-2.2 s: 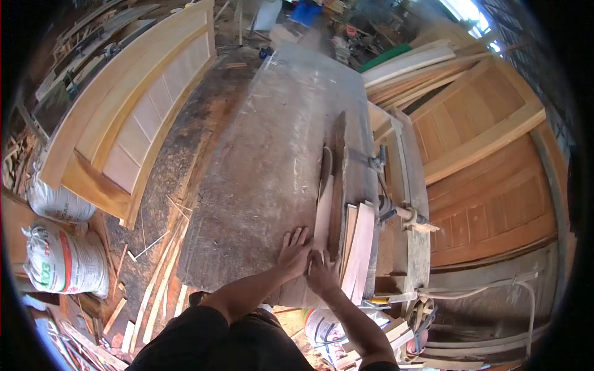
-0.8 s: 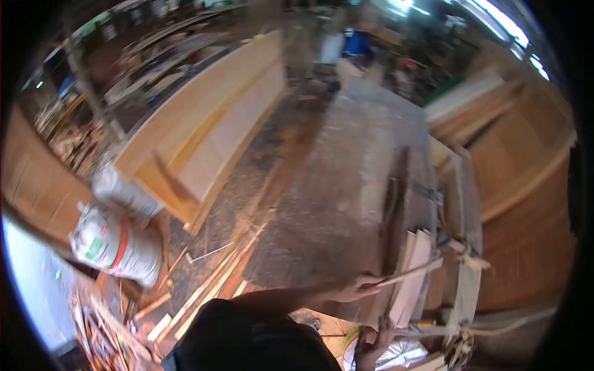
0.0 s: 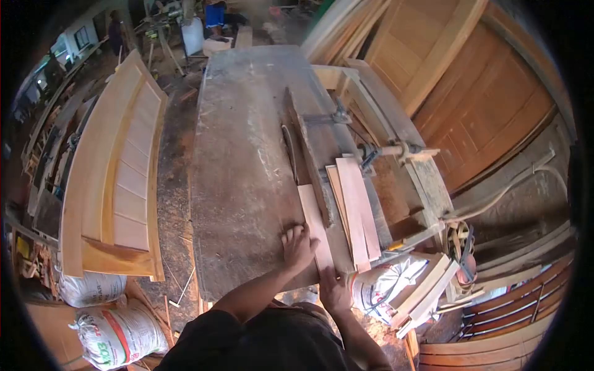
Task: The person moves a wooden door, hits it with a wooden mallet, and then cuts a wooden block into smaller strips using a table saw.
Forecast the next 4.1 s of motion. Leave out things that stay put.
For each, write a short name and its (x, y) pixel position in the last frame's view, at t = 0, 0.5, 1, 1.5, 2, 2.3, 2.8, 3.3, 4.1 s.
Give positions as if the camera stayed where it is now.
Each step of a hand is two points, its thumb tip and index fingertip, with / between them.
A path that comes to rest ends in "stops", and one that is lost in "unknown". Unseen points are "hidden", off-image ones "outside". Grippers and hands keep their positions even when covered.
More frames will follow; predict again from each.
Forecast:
pink wooden strip: (316, 229) (311, 212) (308, 202) (304, 180) (315, 226) (320, 245) (353, 219) (350, 215) (350, 215)
yellowish wooden strip: (420, 289) (420, 289) (420, 289) (420, 289) (420, 289) (420, 289) (420, 289) (429, 281) (315, 227)
left hand: (318, 241)/(307, 227) (313, 222)/(302, 208) (310, 227)/(304, 216) (305, 209)/(300, 199) (316, 267)/(314, 258) (320, 273)/(315, 263) (350, 271)/(347, 246) (353, 279)/(350, 251) (315, 241)/(304, 221)
right hand: (324, 282)/(325, 273) (317, 257)/(322, 249) (318, 255)/(318, 239) (313, 235)/(312, 219) (317, 287)/(324, 269) (324, 299)/(345, 279) (398, 270)/(405, 264) (408, 299)/(411, 302) (321, 279)/(325, 266)

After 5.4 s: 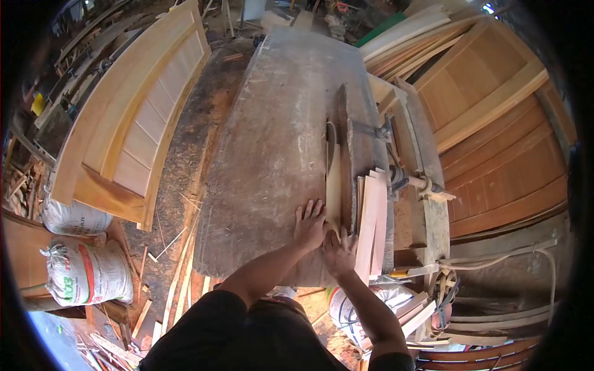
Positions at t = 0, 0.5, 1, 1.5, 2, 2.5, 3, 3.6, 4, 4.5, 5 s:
yellowish wooden strip: (334, 190) (332, 232) (324, 219) (317, 238) (332, 228) (333, 198) (334, 192) (332, 184) (326, 253) (353, 242) (367, 240)
left hand: (326, 225)/(323, 207) (325, 271)/(324, 251) (321, 244)/(321, 232) (316, 257)/(330, 250) (330, 241)/(325, 222) (327, 235)/(324, 219) (328, 226)/(325, 210) (330, 216)/(326, 202) (322, 296)/(323, 282) (321, 274)/(320, 265) (165, 225)/(152, 215)
right hand: (323, 247)/(328, 231) (310, 298)/(323, 279) (302, 309)/(317, 288) (326, 297)/(335, 283) (324, 284)/(327, 276) (326, 248)/(333, 240) (326, 250)/(335, 236) (325, 240)/(338, 227) (312, 313)/(332, 302) (339, 306)/(348, 301) (377, 322)/(385, 327)

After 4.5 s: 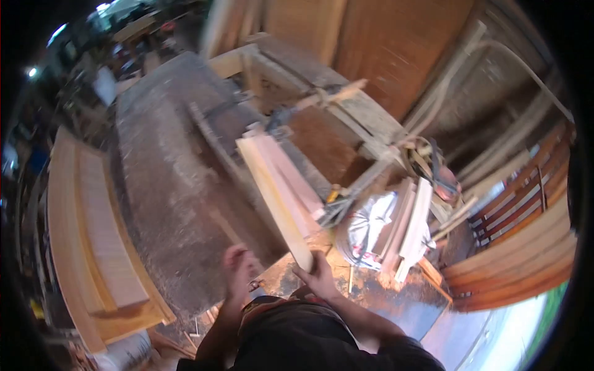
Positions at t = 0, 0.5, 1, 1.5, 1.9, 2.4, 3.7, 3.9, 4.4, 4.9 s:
yellowish wooden strip: (275, 202) (284, 189) stops
pinkish-tan wooden strip: (394, 218) (396, 216) (339, 203) (245, 213) (239, 205) (225, 187) (246, 222) (229, 238) (222, 244) (238, 215)
left hand: (247, 256)/(240, 249) (151, 304)/(139, 305) (239, 252)/(235, 242) (252, 228)/(234, 214) (244, 218)/(229, 206) (244, 222)/(231, 210) (267, 264)/(262, 251) (232, 241)/(235, 236) (239, 258)/(250, 242) (241, 219)/(222, 209)
right hand: (294, 268)/(306, 255) (378, 243)/(391, 240) (358, 268)/(359, 257) (273, 262)/(273, 247) (267, 251)/(265, 239) (251, 231)/(249, 220) (277, 277)/(276, 258) (269, 289)/(266, 270) (277, 271)/(270, 253) (273, 262)/(269, 255)

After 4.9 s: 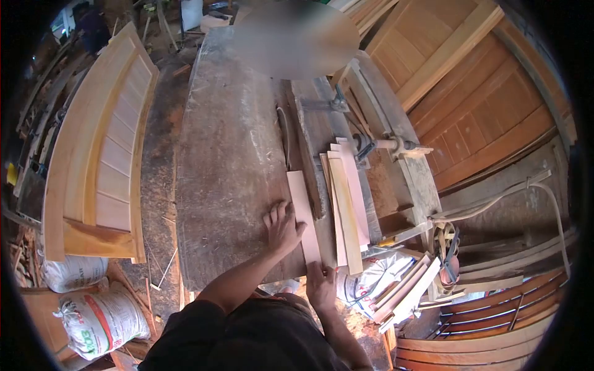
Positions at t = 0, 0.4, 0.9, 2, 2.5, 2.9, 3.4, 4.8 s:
pinkish-tan wooden strip: (304, 219) (303, 203) (298, 179) (302, 242) (344, 201) (333, 200) stops
pale wooden strip: (418, 290) (418, 290) (418, 290) (418, 290) (424, 287) (422, 285) (304, 234) (300, 187)
left hand: (303, 224)/(290, 204) (304, 209)/(291, 190) (301, 222)/(295, 206) (307, 263)/(301, 248) (353, 234)/(339, 207) (348, 229)/(331, 203) (289, 238)/(282, 224) (301, 222)/(293, 203)
right hand: (311, 275)/(310, 268) (311, 256)/(310, 250) (303, 235)/(301, 226) (319, 300)/(327, 285) (403, 299)/(412, 303) (402, 304)/(402, 308) (318, 294)/(333, 278) (305, 251)/(305, 235)

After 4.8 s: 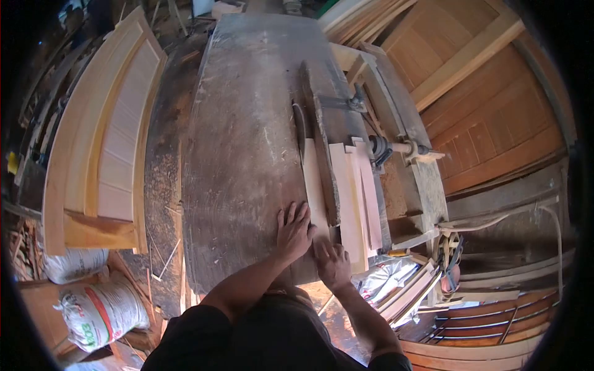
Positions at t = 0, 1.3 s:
pale wooden strip: (315, 190) (316, 236)
left hand: (314, 228)/(307, 208) (314, 266)/(311, 249)
right hand: (317, 258)/(318, 242) (314, 298)/(325, 280)

